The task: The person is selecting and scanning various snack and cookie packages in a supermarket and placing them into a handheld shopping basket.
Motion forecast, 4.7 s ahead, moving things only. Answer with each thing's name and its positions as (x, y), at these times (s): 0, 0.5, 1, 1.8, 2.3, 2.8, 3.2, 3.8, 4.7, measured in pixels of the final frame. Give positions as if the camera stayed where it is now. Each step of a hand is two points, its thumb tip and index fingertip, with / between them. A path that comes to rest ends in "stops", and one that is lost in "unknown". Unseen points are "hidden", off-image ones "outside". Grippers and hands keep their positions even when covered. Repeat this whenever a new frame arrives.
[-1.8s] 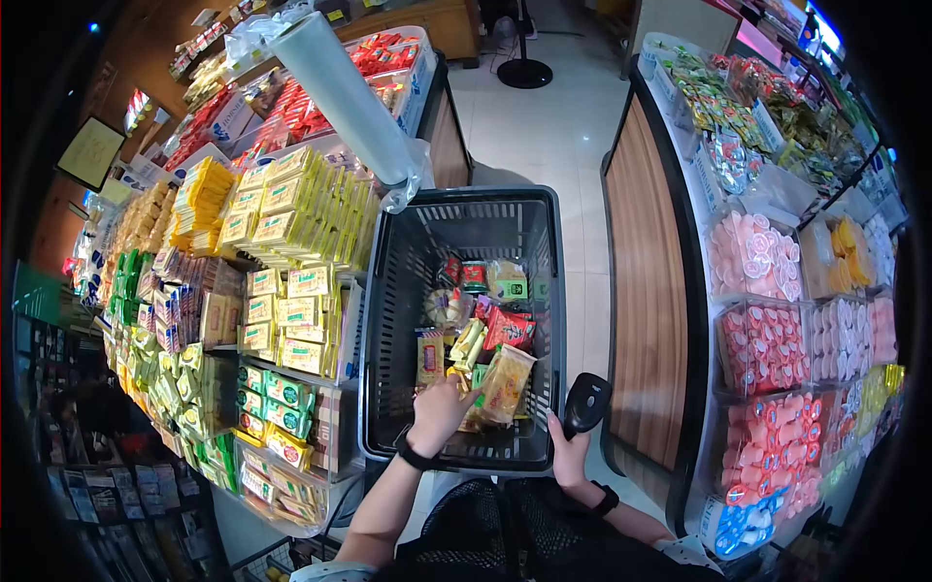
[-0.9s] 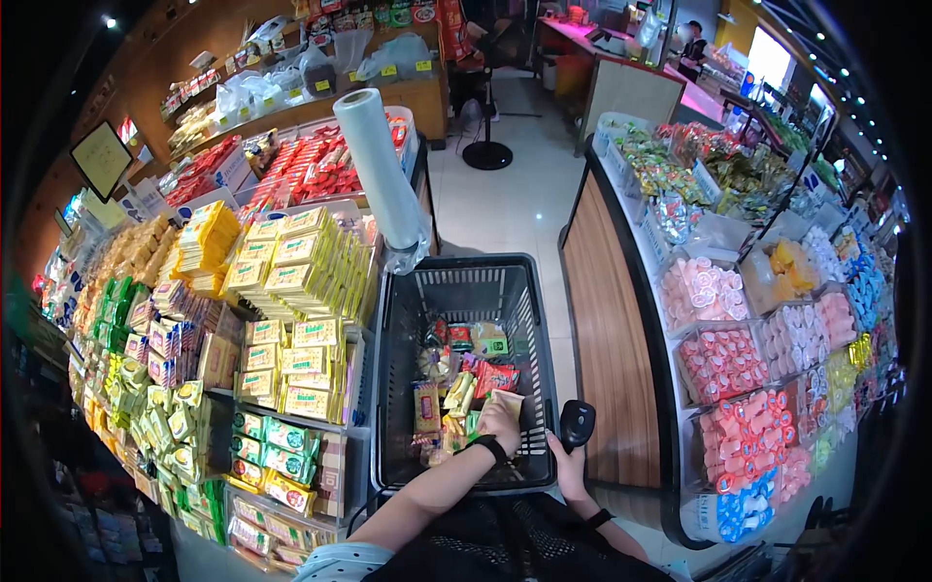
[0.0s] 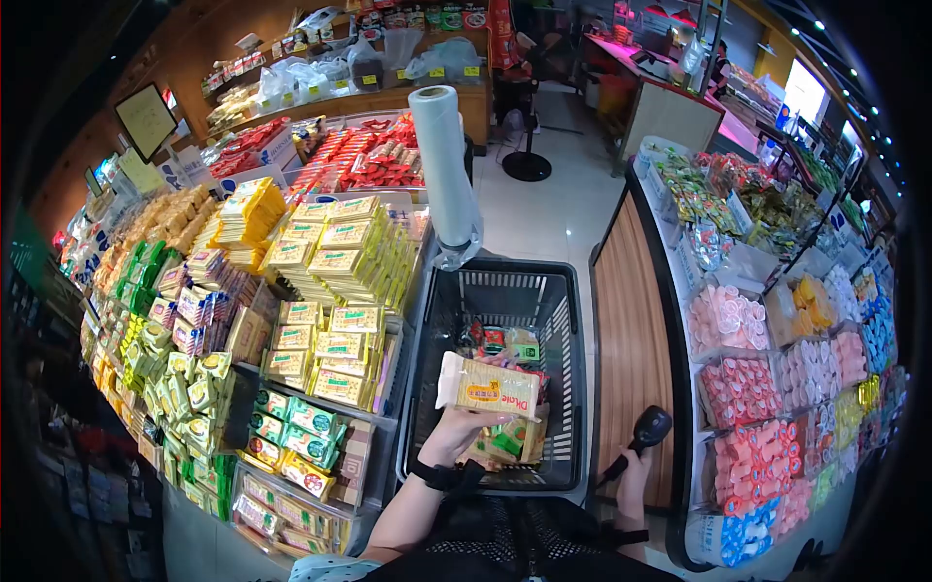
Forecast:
black handheld barcode scanner: (647, 432) (648, 405) (568, 436) (430, 481) (386, 436) (395, 426) (420, 421) (545, 392) (644, 424)
pale yellow cracker pack with red lettering: (488, 387) (501, 401) (485, 443) (267, 510) (131, 458) (137, 419) (147, 422) hidden hidden
left hand: (507, 417)/(495, 362) (530, 419)/(499, 377) (506, 449)/(477, 420) (304, 513)/(259, 481) (134, 448)/(140, 450) (139, 420)/(134, 419) (150, 430)/(147, 427) (159, 414)/(147, 398) (542, 416)/(528, 412)
right hand: (625, 448)/(633, 434) (669, 417)/(631, 407) (593, 462)/(554, 465) (442, 523)/(442, 527) (389, 475)/(388, 464) (392, 455)/(393, 449) (417, 450)/(417, 451) (538, 402)/(531, 404) (642, 437)/(626, 435)

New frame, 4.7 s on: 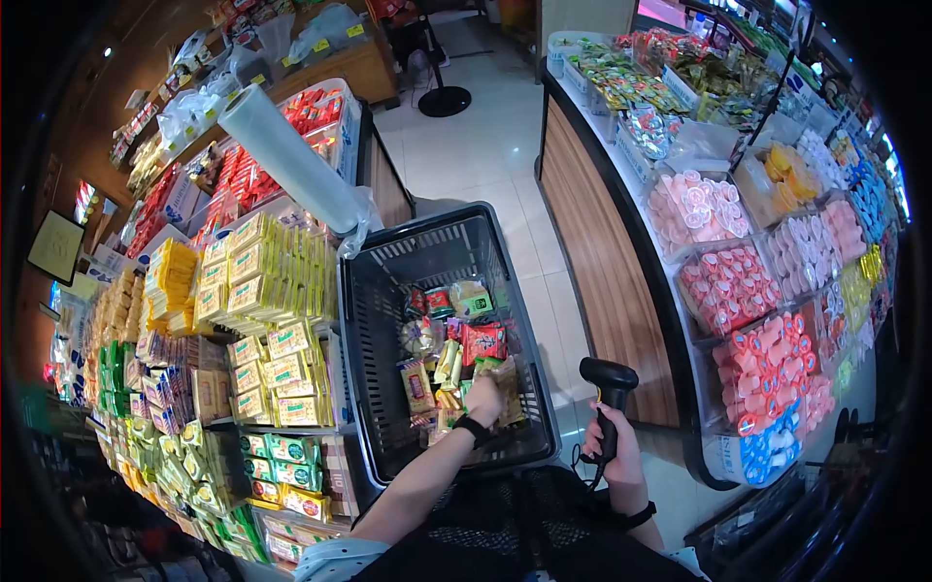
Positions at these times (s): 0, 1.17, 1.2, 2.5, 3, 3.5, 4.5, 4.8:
black handheld barcode scanner: (609, 390) (424, 471) (421, 475) (360, 463) (323, 468) (388, 412) (511, 398) (514, 395)
pale yellow cracker pack with red lettering: (505, 390) (371, 448) (371, 449) (183, 535) (173, 500) hidden hidden hidden
left hand: (505, 382)/(489, 381) (332, 424)/(373, 416) (336, 425)/(376, 420) (181, 539)/(181, 534) (171, 502)/(164, 501) (157, 525)/(149, 520) (460, 424)/(457, 403) (464, 429)/(459, 406)
right hand: (607, 408)/(590, 405) (439, 517)/(445, 482) (436, 520)/(443, 480) (383, 501)/(380, 480) (332, 504)/(337, 478) (390, 453)/(407, 427) (519, 433)/(526, 413) (524, 430)/(527, 416)

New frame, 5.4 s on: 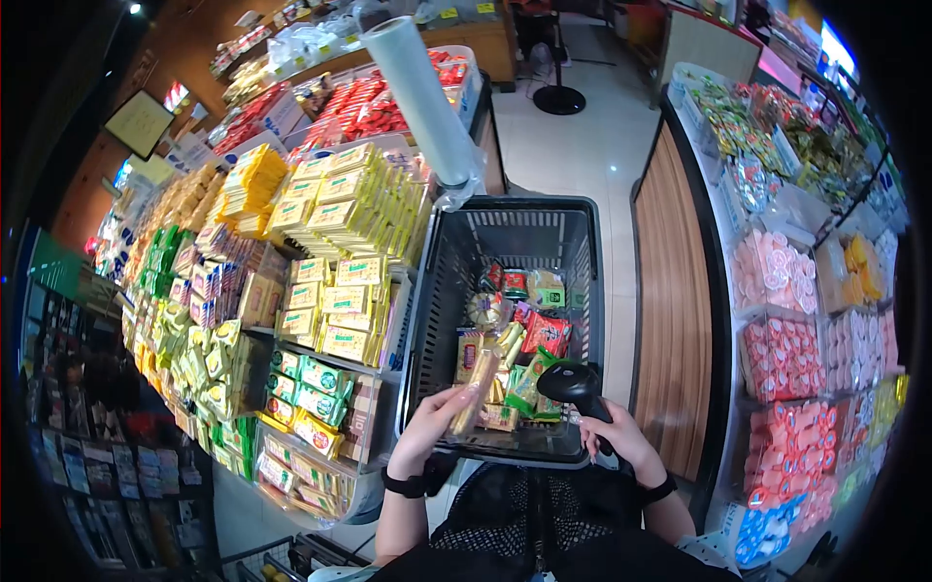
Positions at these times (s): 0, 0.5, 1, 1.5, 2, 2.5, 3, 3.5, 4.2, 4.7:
black handheld barcode scanner: (574, 388) (549, 441) (523, 444) (517, 396) (562, 388) (556, 392) (566, 372) (571, 369) (586, 375) (583, 374)
clear cracker pack with green and purple label: (473, 393) (494, 398) (487, 413) (332, 419) (262, 471) (255, 455) hidden hidden hidden hidden
clear cracker pack with green and purple label: (497, 418) (497, 418) (497, 418) (497, 418) (497, 418) (497, 418) (503, 418) (510, 418) (518, 338) (536, 342)
left hand: (466, 390)/(478, 389) (471, 396)/(499, 393) (459, 413)/(486, 408) (323, 442)/(315, 430) (268, 467)/(263, 481) (261, 444)/(250, 462) (478, 415)/(473, 386) (494, 423)/(487, 412) (510, 360)/(522, 344) (515, 354)/(537, 334)
right hand: (580, 422)/(580, 419) (569, 473)/(563, 439) (549, 480)/(538, 445) (526, 440)/(532, 425) (556, 416)/(555, 406) (554, 419)/(558, 414) (552, 402)/(561, 399) (556, 400)/(567, 397) (577, 405)/(574, 399) (577, 406)/(572, 398)

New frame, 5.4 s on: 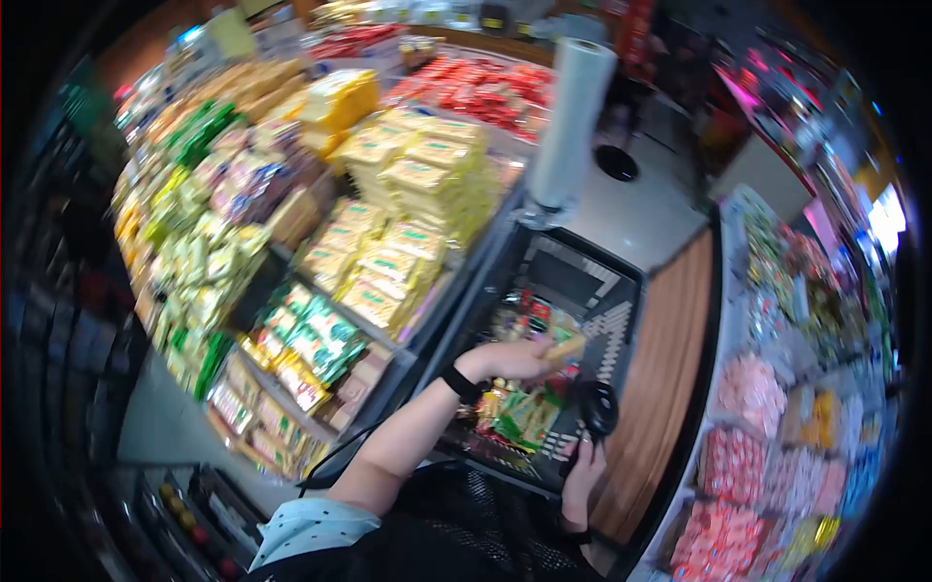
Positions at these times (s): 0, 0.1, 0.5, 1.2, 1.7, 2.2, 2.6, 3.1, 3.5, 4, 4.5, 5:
black handheld barcode scanner: (596, 410) (596, 416) (590, 428) (597, 422) (591, 410) (595, 410) (593, 407) (583, 408) (581, 406) (581, 420) (567, 425) (570, 423)
clear cracker pack with green and purple label: (564, 348) (537, 370) (234, 404) (239, 463) hidden hidden hidden hidden hidden hidden hidden hidden
cracker pack with purple and blue striped ends: (483, 367) (483, 367) (483, 367) (483, 367) (483, 367) (485, 357) (513, 338) (545, 372) (573, 358) (399, 259) (197, 171) (216, 153)
left hand: (548, 370)/(555, 360) (519, 386)/(525, 366) (245, 444)/(232, 416) (271, 450)/(234, 443) (275, 379)/(259, 367) (492, 369)/(487, 367) (517, 360)/(499, 344) (530, 349)/(552, 367) (560, 338)/(577, 360) (388, 255)/(406, 248) (212, 166)/(197, 181) (225, 145)/(219, 156)
right hand: (585, 438)/(576, 438) (584, 444)/(574, 443) (588, 454)/(573, 454) (594, 451)/(577, 454) (583, 440)/(570, 446) (581, 437)/(571, 441) (575, 438)/(576, 438) (565, 438)/(576, 435) (563, 438)/(574, 441) (569, 453)/(575, 441) (554, 452)/(561, 440) (558, 448)/(563, 435)

